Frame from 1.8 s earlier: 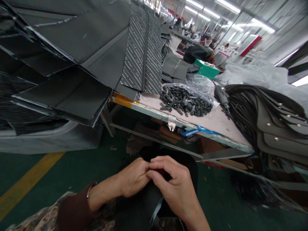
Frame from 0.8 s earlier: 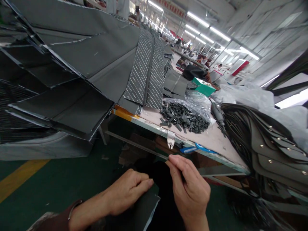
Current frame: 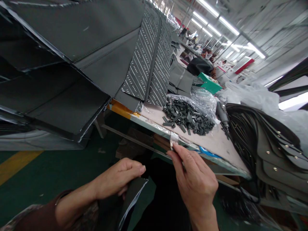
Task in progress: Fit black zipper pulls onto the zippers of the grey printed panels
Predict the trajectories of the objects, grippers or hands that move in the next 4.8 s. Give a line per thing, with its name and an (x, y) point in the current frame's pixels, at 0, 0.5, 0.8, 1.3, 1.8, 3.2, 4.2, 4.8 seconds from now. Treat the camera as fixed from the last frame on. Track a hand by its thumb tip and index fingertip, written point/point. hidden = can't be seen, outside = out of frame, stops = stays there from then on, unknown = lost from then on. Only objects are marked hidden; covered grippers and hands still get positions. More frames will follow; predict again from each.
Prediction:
grey printed zipper panel: (126, 202) (121, 221) (143, 185) (149, 182) (160, 169) (161, 165) (161, 163) (163, 163)
right hand: (171, 152)/(172, 145) (136, 214)/(141, 197) (162, 180)/(160, 184) (162, 184)/(159, 188) (162, 178)/(168, 170) (177, 157)/(176, 172) (177, 157)/(175, 170) (179, 155)/(177, 166)

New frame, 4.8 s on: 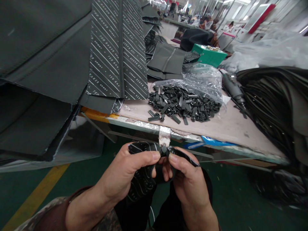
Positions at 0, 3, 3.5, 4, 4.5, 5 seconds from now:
grey printed zipper panel: (148, 169) (94, 223) (102, 196) (106, 192) (110, 195) (114, 189)
black zipper pull: hidden hidden (153, 118) (165, 140) (159, 157) (160, 148)
left hand: (161, 155)/(157, 175) outside (89, 188)/(93, 198) (100, 184)/(101, 196) (106, 188)/(108, 199) (110, 181)/(110, 193)

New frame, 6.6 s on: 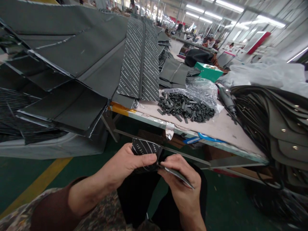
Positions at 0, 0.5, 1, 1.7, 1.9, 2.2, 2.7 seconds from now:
grey printed zipper panel: (154, 160) (157, 152) (156, 150) (157, 147) (158, 147) (159, 146) (162, 146)
left hand: (160, 158)/(156, 160) (164, 141)/(157, 155) (164, 140)/(157, 154) (167, 139)/(160, 151) (168, 138)/(160, 150) (168, 137)/(161, 149) (156, 156)/(158, 158)
right hand: (160, 170)/(161, 167) (174, 149)/(174, 158) (172, 146)/(172, 154) (171, 145)/(171, 152) (171, 144)/(171, 150) (171, 143)/(169, 148) (169, 154)/(167, 150)

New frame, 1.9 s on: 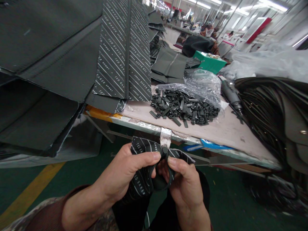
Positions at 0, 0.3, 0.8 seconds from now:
grey printed zipper panel: (150, 166) (152, 164) (157, 159)
left hand: (163, 153)/(153, 171) (163, 153)/(155, 170) (150, 175)/(153, 175)
right hand: (168, 160)/(168, 167) (167, 158)/(165, 164) (166, 169)/(164, 163)

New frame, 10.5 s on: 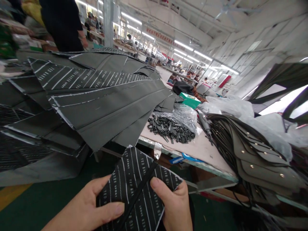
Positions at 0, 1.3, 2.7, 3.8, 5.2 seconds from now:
grey printed zipper panel: (140, 192) (148, 183) (150, 180) (151, 177) (150, 177)
left hand: (130, 205)/(138, 183) (155, 178)/(149, 182) (156, 159)/(153, 168) (157, 158)/(157, 167) (160, 158)/(158, 160)

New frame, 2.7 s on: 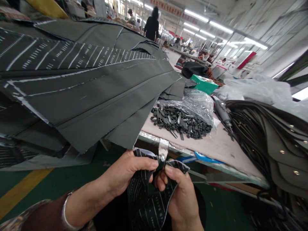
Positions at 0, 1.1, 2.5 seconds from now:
left hand: (159, 164)/(155, 176) (161, 161)/(161, 175) (166, 164)/(163, 165)
right hand: (166, 165)/(166, 181) (166, 162)/(164, 179) (162, 168)/(160, 164)

